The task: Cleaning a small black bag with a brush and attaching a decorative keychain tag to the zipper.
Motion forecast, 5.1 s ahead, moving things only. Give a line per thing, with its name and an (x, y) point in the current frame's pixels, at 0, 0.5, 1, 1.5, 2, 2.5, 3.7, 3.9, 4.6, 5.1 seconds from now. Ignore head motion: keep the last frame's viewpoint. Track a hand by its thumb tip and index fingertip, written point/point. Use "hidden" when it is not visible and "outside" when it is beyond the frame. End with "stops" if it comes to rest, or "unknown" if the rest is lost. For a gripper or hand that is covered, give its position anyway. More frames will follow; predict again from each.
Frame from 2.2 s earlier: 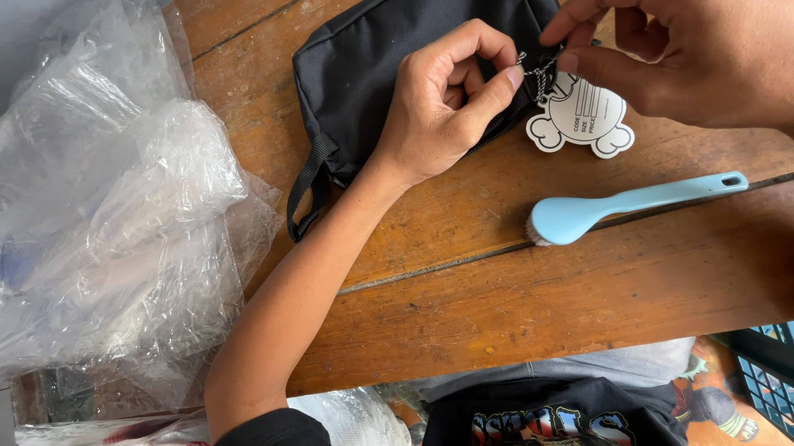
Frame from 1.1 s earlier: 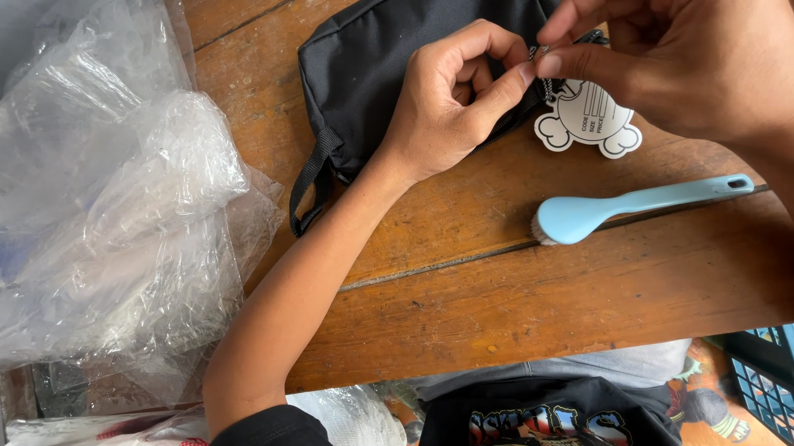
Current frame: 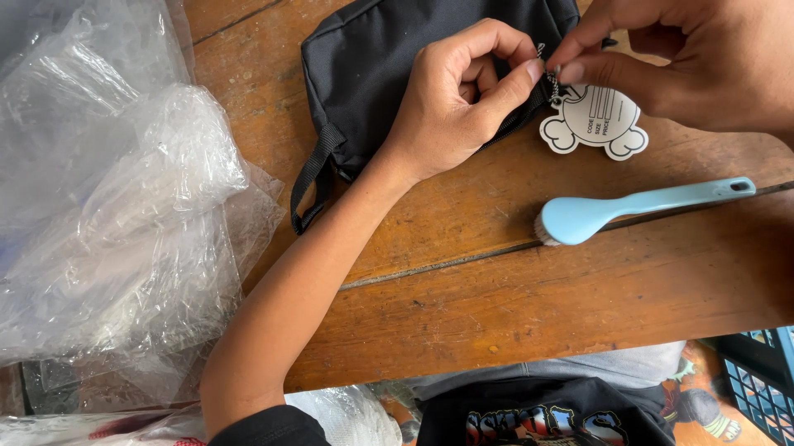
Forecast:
skull-and-crossbones keychain tag: (597, 111) (598, 114) (604, 113) (602, 113) (599, 118) (601, 122) (592, 121) (591, 124) (586, 122) (599, 129)
left hand: (538, 68)/(535, 74) (541, 74)/(536, 81) (551, 82)/(548, 89) (550, 72)/(544, 82) (547, 77)/(548, 89) (550, 92)/(551, 102) (553, 97)/(543, 107) (551, 95)/(545, 106) (548, 94)/(541, 100) (547, 90)/(548, 94)
right hand: (563, 69)/(556, 70) (548, 63)/(554, 59) (563, 76)/(564, 65) (561, 69)/(556, 41) (555, 80)/(555, 60) (560, 90)/(573, 81) (565, 85)/(554, 92) (566, 85)/(569, 83) (565, 85)/(559, 77) (561, 87)/(564, 85)

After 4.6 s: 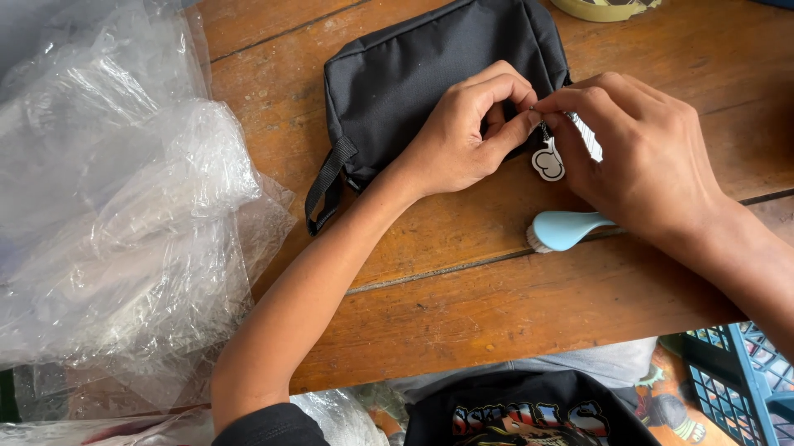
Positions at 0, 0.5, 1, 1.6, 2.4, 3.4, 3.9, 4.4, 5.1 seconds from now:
skull-and-crossbones keychain tag: (571, 142) (582, 148) (578, 148) (577, 151) (594, 147) (598, 146) (601, 144) (599, 146) (589, 147)
left hand: (538, 118)/(533, 123) (539, 114)/(539, 118) (546, 112)/(539, 114) (550, 122)/(542, 116) (560, 117)/(562, 117) (550, 122)/(564, 121) (559, 118)/(568, 123) (550, 125)/(556, 125) (545, 141)/(548, 125)
right hand: (553, 111)/(548, 104) (549, 112)/(551, 111) (570, 104)/(558, 105) (590, 117)/(582, 117) (590, 125)/(581, 121) (584, 131)/(573, 129) (587, 130)/(573, 129) (580, 131)/(567, 129) (574, 132)/(571, 133)

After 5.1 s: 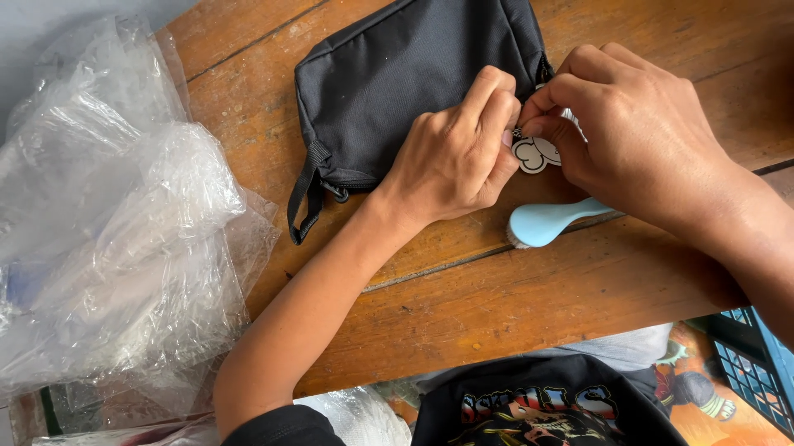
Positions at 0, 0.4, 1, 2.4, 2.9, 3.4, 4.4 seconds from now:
small black zippered bag: (419, 87) (419, 87) (419, 87) (410, 83) (402, 83) (390, 63) (391, 146)
skull-and-crossbones keychain tag: (551, 140) (550, 140) (553, 135) (544, 126) (544, 126) (543, 108) outside
left hand: (504, 137)/(506, 120) (502, 119)/(504, 118) (517, 109)/(516, 101) (402, 102)/(368, 22) (440, 165)/(417, 39) (399, 120)/(403, 135) (393, 129)/(365, 48)
right hand: (542, 121)/(540, 122) (547, 115)/(546, 119) (563, 108)/(555, 112) (542, 197)/(566, 155) (529, 150)/(534, 90) (520, 154)/(534, 32) (523, 50)/outside

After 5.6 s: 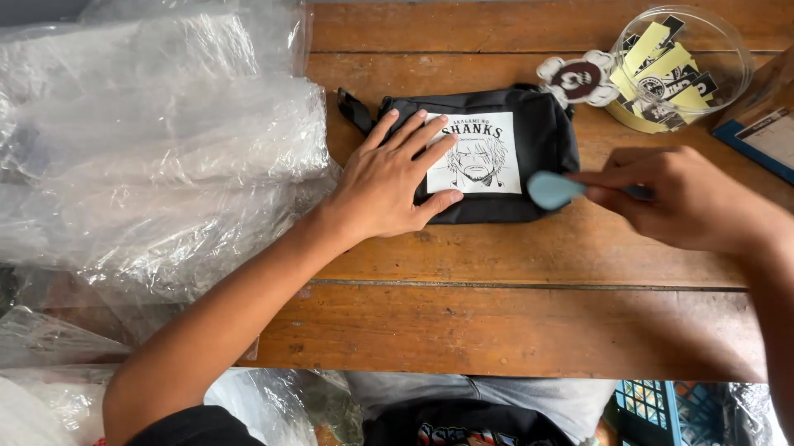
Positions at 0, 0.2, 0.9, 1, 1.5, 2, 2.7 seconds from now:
small black zippered bag: (478, 155) (479, 156) (476, 146) (478, 146) (481, 142) (482, 137) (470, 102)
light blue brush: (598, 188) (605, 123) (480, 96) (446, 118) (444, 164) (560, 202) (618, 201)
left hand: (460, 194)/(454, 134) (457, 195)/(460, 135) (426, 190)/(394, 125) (431, 200)/(393, 123) (433, 200)/(392, 125) (434, 194)/(394, 129) (411, 119)/(456, 113)
right hand: (594, 193)/(568, 175) (610, 130)/(594, 106) (499, 121)/(473, 87) (471, 135)/(441, 113) (467, 162)/(431, 143) (576, 213)/(547, 180) (629, 185)/(617, 178)

